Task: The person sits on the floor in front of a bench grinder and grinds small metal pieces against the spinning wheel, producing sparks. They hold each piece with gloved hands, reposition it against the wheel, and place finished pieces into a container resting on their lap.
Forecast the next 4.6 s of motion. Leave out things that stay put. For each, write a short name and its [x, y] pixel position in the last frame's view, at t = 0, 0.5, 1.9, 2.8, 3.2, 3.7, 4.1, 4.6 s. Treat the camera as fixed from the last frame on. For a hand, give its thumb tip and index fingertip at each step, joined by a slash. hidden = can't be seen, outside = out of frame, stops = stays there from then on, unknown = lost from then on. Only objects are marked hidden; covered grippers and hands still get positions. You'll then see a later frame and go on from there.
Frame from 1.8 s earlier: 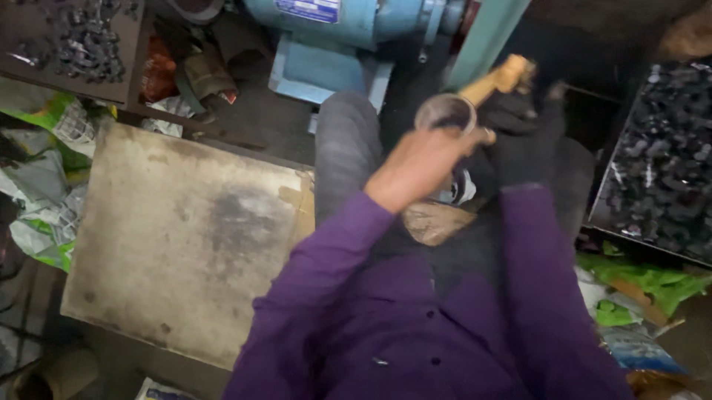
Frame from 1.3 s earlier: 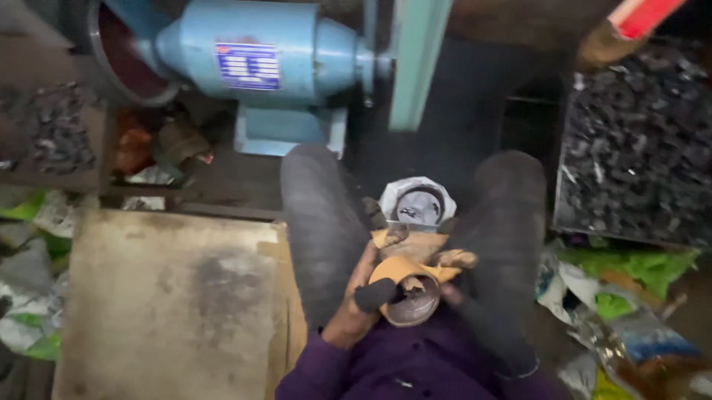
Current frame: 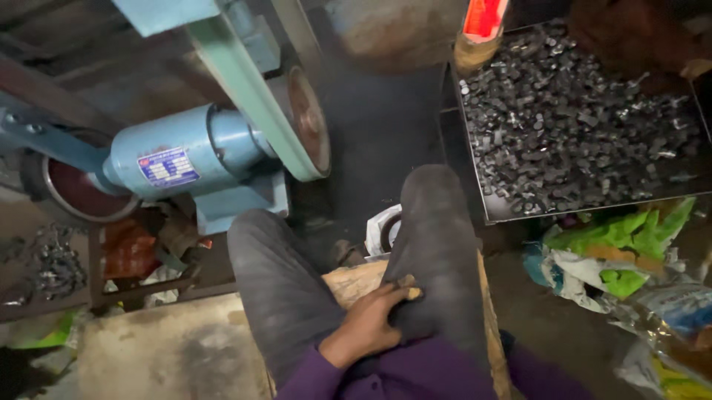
small dark metal piece: hidden hidden hidden [356, 221] [349, 213] [346, 189] [353, 186] [347, 203]
left hand: [397, 328]/[413, 290] [398, 318]/[404, 288] [385, 338]/[372, 273] [351, 216]/[354, 201] [344, 207]/[338, 192] [345, 211]/[345, 191] [346, 205]/[351, 193] [344, 194]/[356, 190]
right hand: [516, 318]/[514, 311] [508, 314]/[507, 314] [375, 257]/[376, 238] [356, 211]/[358, 206] [347, 211]/[342, 218] [348, 208]/[342, 210] [352, 191]/[349, 194] [351, 203]/[347, 208]

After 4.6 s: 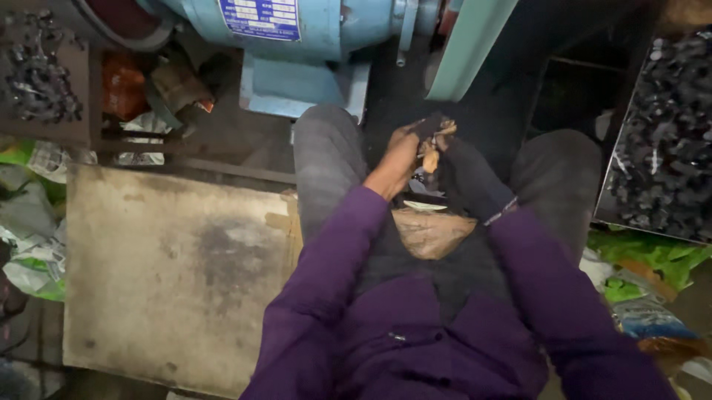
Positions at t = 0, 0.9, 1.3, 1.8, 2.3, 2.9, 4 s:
small dark metal piece: [434, 136] [425, 142] [456, 110] [432, 112] [456, 105] hidden hidden
left hand: [433, 122]/[447, 122] [413, 133]/[418, 118] [438, 131]/[449, 111] [425, 124]/[433, 117] [433, 133]/[444, 110] [432, 237]/[456, 212] [420, 137]/[422, 115]
right hand: [443, 138]/[433, 142] [444, 134]/[433, 134] [462, 122]/[453, 121] [429, 138]/[425, 131] [471, 103]/[463, 100] [661, 134]/[685, 125] [436, 143]/[425, 149]

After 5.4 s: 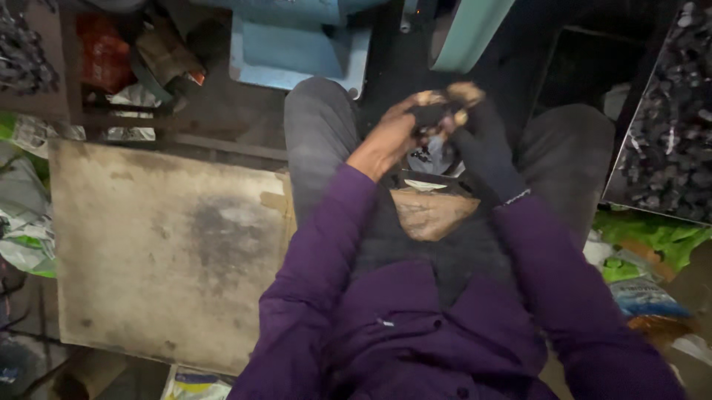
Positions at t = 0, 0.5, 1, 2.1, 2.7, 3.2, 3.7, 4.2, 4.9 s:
small dark metal piece: [447, 110] [466, 83] [433, 85] hidden hidden hidden hidden hidden hidden
small dark metal piece: hidden hidden hidden hidden hidden hidden hidden [433, 119] [449, 90]
left hand: [424, 115]/[435, 94] [447, 122]/[453, 90] [425, 103]/[438, 85] [422, 180]/[439, 160] [426, 174]/[436, 154] [453, 201]/[492, 176] [451, 154]/[470, 128] [430, 121]/[435, 99] [431, 111]/[440, 89]
right hand: [447, 121]/[447, 108] [475, 89]/[460, 89] [436, 108]/[427, 111] [666, 146]/[682, 132] [638, 143]/[647, 116] [619, 148]/[627, 142] [672, 108]/[688, 104] [434, 133]/[424, 133] [445, 110]/[445, 100]

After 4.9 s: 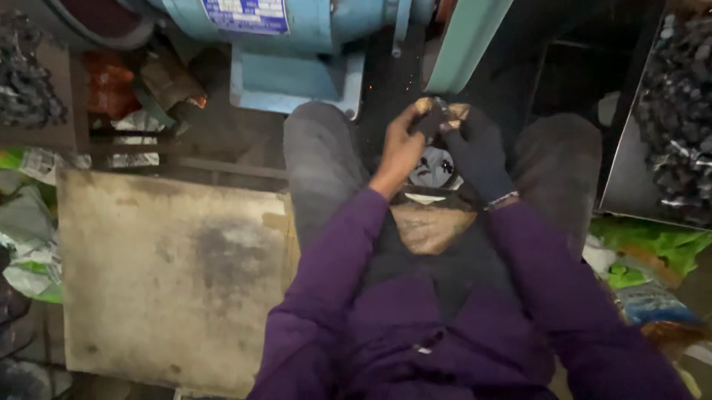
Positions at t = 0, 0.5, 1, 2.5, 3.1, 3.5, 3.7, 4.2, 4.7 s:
small dark metal piece: [443, 108] [437, 105] [445, 106] [471, 120] hidden hidden hidden hidden hidden
small dark metal piece: hidden hidden hidden hidden hidden [569, 116] [433, 124] [440, 103] [433, 130]
left hand: [426, 128]/[434, 106] [422, 124]/[442, 102] [420, 126]/[423, 106] [436, 160]/[453, 141] [442, 194]/[461, 166] [449, 153]/[463, 129] [428, 128]/[429, 104] [417, 131]/[425, 112] [428, 120]/[443, 113]
right hand: [440, 127]/[439, 117] [449, 110]/[434, 115] [456, 110]/[443, 114] [508, 113]/[504, 110] [614, 139]/[624, 120] [565, 122]/[579, 111] [450, 132]/[444, 132] [444, 112]/[433, 115] [440, 131]/[426, 138]

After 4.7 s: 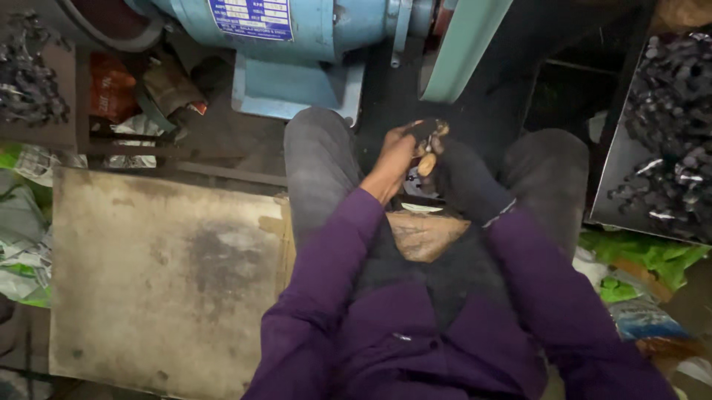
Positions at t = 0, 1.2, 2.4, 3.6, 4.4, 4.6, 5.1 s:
small dark metal piece: [429, 140] [444, 117] hidden hidden hidden hidden hidden
small dark metal piece: hidden hidden hidden [437, 113] [433, 113] [430, 124] [453, 112]
left hand: [425, 130]/[439, 124] [429, 148]/[437, 121] [437, 198]/[463, 181] [415, 141]/[423, 128] [420, 123]/[440, 116] [416, 143]/[429, 125] [439, 141]/[447, 118]
right hand: [436, 141]/[423, 147] [452, 136]/[446, 135] [565, 145]/[570, 138] [440, 122]/[434, 129] [440, 117]/[431, 123] [437, 141]/[434, 131] [467, 113]/[454, 116]

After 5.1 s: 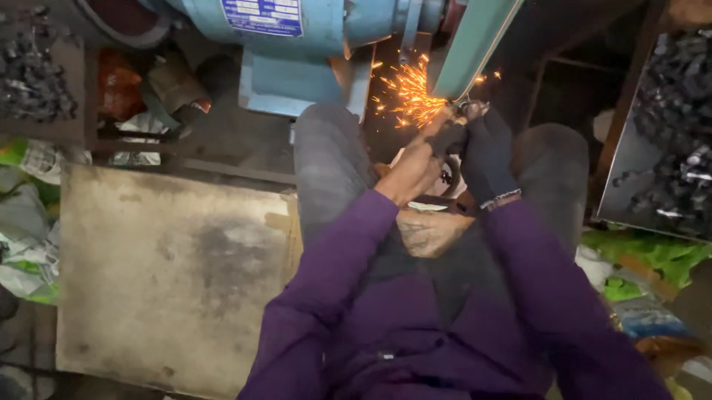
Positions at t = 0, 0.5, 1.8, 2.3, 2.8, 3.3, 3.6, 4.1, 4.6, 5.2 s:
small dark metal piece: [459, 109] [437, 115] hidden hidden hidden hidden hidden hidden hidden hidden
small dark metal piece: hidden hidden hidden hidden [442, 111] [443, 119] [444, 115] [429, 142] [456, 108] [429, 135]
left hand: [445, 138]/[453, 115] [424, 130]/[432, 115] [442, 195]/[464, 166] [414, 148]/[418, 133] [420, 133]/[428, 117] [433, 123]/[440, 114] [424, 119]/[444, 111] [420, 137]/[431, 123] [435, 135]/[444, 117] [428, 121]/[439, 120]
right hand: [474, 110]/[460, 113] [434, 131]/[426, 135] [642, 148]/[655, 136] [423, 162]/[421, 144] [441, 125]/[431, 127] [440, 134]/[443, 123] [453, 119]/[441, 126] [441, 144]/[439, 133] [467, 115]/[455, 116] [431, 138]/[428, 136]

